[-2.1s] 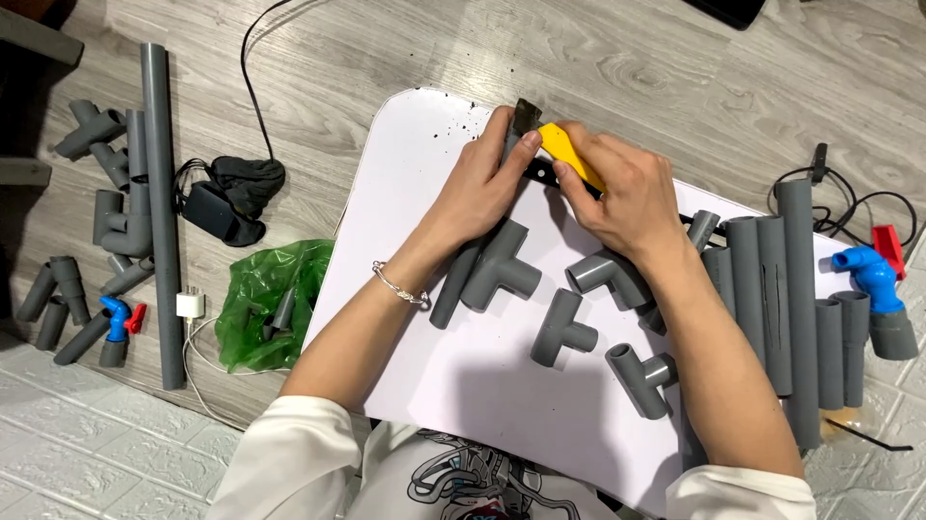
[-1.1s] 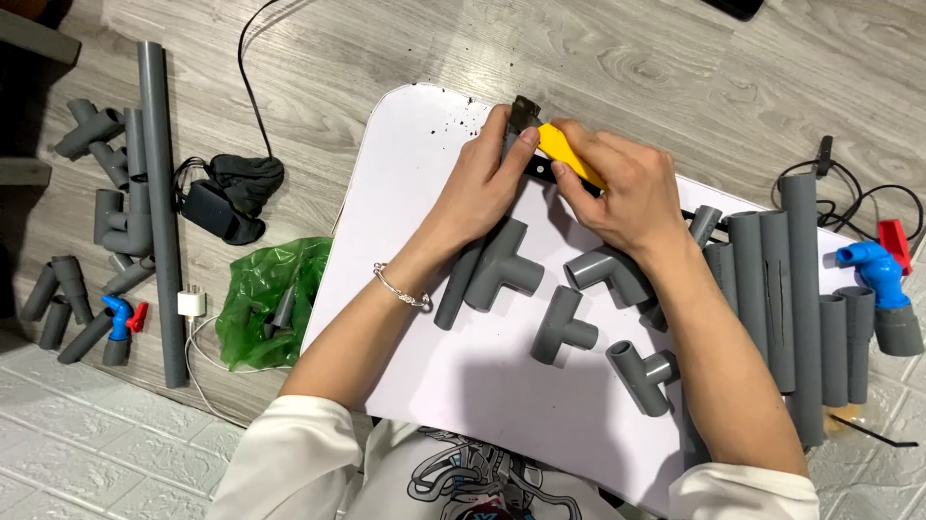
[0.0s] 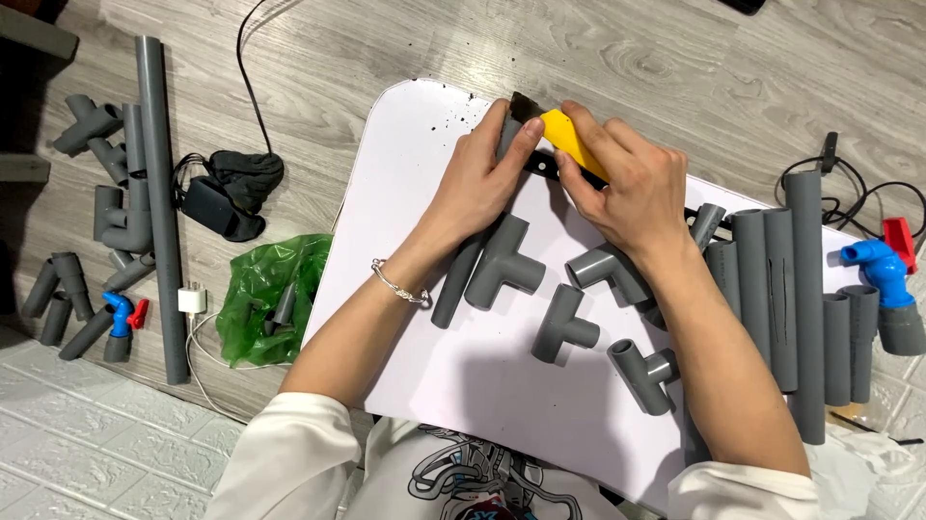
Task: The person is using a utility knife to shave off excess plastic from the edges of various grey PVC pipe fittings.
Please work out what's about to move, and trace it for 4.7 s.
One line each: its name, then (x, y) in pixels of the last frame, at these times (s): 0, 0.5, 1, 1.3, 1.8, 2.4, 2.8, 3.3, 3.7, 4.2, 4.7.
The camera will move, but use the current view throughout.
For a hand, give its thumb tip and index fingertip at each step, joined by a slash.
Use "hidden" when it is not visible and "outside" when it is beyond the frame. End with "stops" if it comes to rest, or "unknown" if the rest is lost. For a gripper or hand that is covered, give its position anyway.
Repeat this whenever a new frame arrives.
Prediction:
left hand: (535, 124)/(525, 146) (543, 133)/(533, 141) (541, 130)/(533, 144) (538, 130)/(533, 150) (539, 135)/(544, 135) (540, 133)/(537, 119) (539, 133)/(533, 120) (542, 129)/(532, 124) (535, 134)/(530, 115) (541, 135)/(537, 122) (537, 126)/(529, 129)
right hand: (559, 149)/(563, 108) (561, 157)/(556, 122) (562, 156)/(554, 124) (558, 155)/(555, 116) (559, 158)/(558, 121) (570, 151)/(565, 109) (569, 152)/(563, 113) (569, 150)/(570, 119) (565, 150)/(563, 107) (566, 151)/(569, 120) (557, 145)/(564, 111)

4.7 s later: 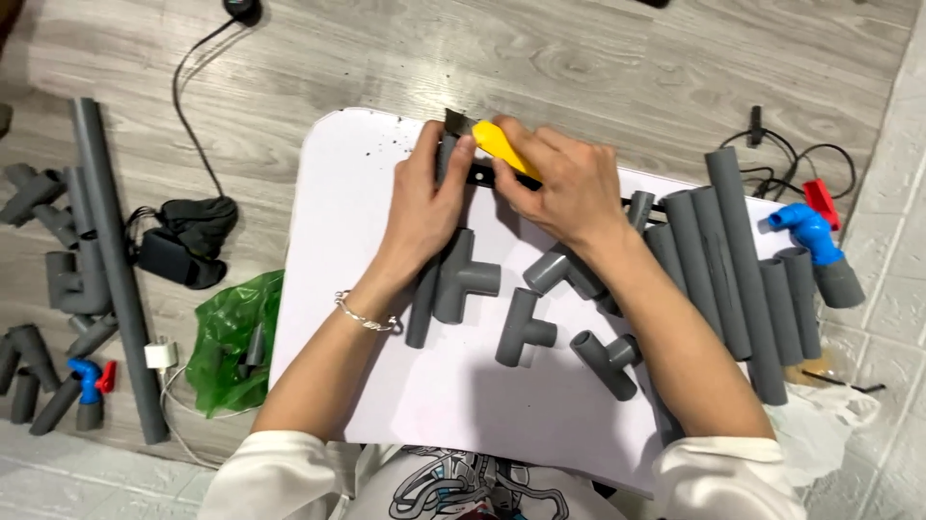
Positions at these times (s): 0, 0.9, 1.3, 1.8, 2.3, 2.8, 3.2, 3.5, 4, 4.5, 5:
left hand: (471, 143)/(467, 145) (472, 144)/(473, 144) (473, 150)/(473, 149) (471, 144)/(470, 170) (471, 149)/(474, 154) (468, 149)/(476, 154) (468, 150)/(476, 153) (469, 147)/(473, 157) (470, 147)/(480, 145) (471, 149)/(474, 161) (474, 150)/(482, 162)

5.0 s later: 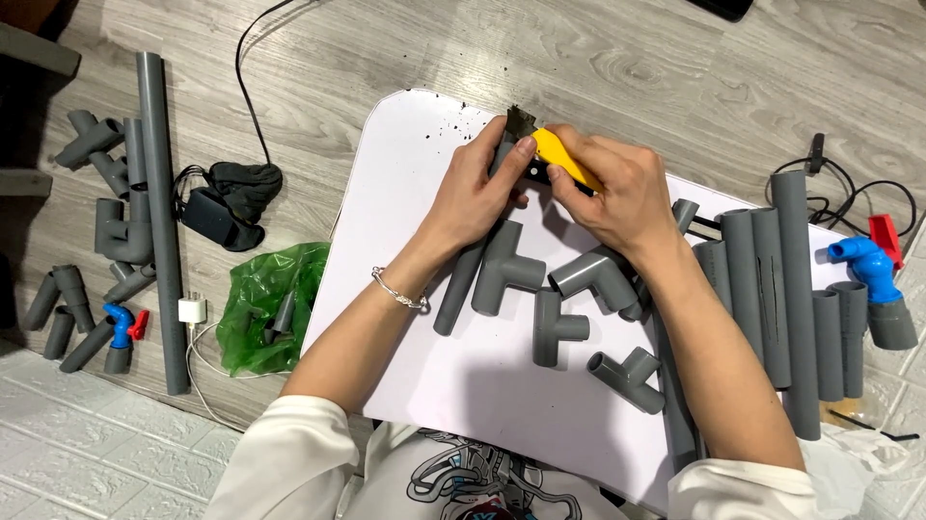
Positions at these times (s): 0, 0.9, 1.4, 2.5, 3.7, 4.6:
yellow utility knife: (557, 153) (559, 146) (557, 148) (556, 152) (553, 151) (591, 130)
left hand: (531, 143)/(534, 155) (528, 136)/(526, 158) (525, 139)/(534, 130) (529, 139)/(533, 151) (531, 146)/(542, 122) (536, 149)/(548, 124)
right hand: (552, 166)/(550, 136) (551, 156)/(553, 120) (547, 158)/(551, 125) (547, 162)/(546, 129) (545, 163)/(548, 123) (587, 142)/(589, 99)

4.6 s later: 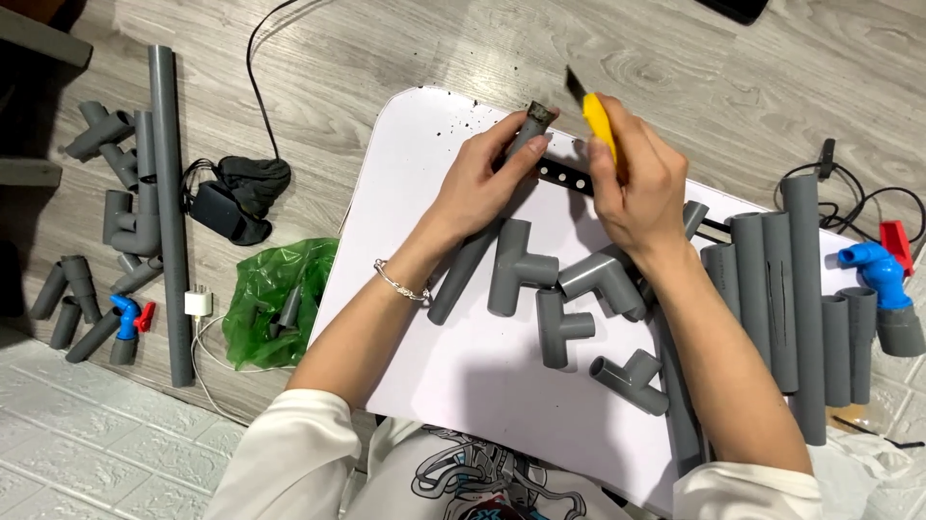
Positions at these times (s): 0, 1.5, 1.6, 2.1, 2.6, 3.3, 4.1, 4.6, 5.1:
yellow utility knife: (600, 127) (620, 262) (620, 261) (606, 260) (590, 250) (593, 245) (599, 245) (596, 239) (618, 245)
grey PVC pipe with a dark rough end: (489, 214) (412, 245) (412, 244) (417, 245) (445, 241) (488, 244) (492, 244) (486, 243) (480, 236)
left hand: (544, 145)/(557, 120) (548, 254)/(508, 217) (546, 250)/(506, 221) (546, 246)/(510, 214) (551, 235)/(522, 204) (547, 228)/(555, 176) (555, 229)/(552, 189) (553, 223)/(548, 186) (560, 227)/(560, 166)
right hand: (596, 139)/(598, 96) (600, 252)/(609, 211) (600, 251)/(609, 210) (593, 251)/(601, 207) (579, 251)/(596, 204) (579, 240)/(598, 196) (587, 242)/(607, 208) (580, 242)/(601, 202) (604, 241)/(619, 199)

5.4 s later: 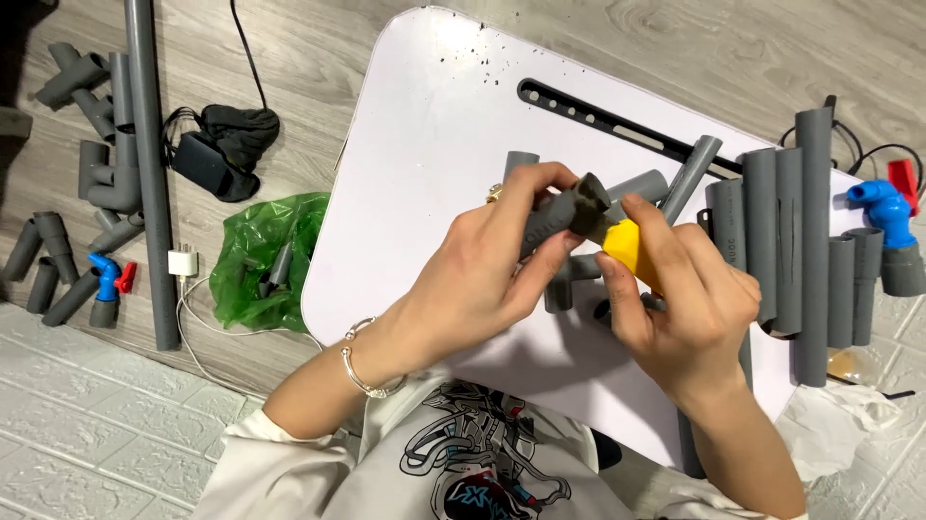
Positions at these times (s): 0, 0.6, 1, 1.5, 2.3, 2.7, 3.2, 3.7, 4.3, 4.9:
yellow utility knife: (628, 248) (619, 136) (577, 100) (565, 87) stops
grey PVC pipe with a dark rough end: (518, 248) (520, 196) (494, 197) (488, 194) stops
left hand: (563, 238)/(569, 178) (586, 133)/(575, 96) (547, 98)/(536, 62) (537, 79)/(531, 69) (537, 87)/(533, 73) (540, 87)/(532, 80) (521, 82)/(526, 65) (541, 92)/(537, 92) (544, 93)/(523, 112) (540, 96)/(535, 94)
right hand: (610, 244)/(635, 198) (591, 139)/(607, 83) (554, 110)/(561, 60) (548, 99)/(550, 57) (545, 101)/(548, 64) (553, 91)/(562, 48) (552, 94)/(562, 43) (552, 97)/(557, 49) (554, 98)/(558, 53) (553, 95)/(555, 62)

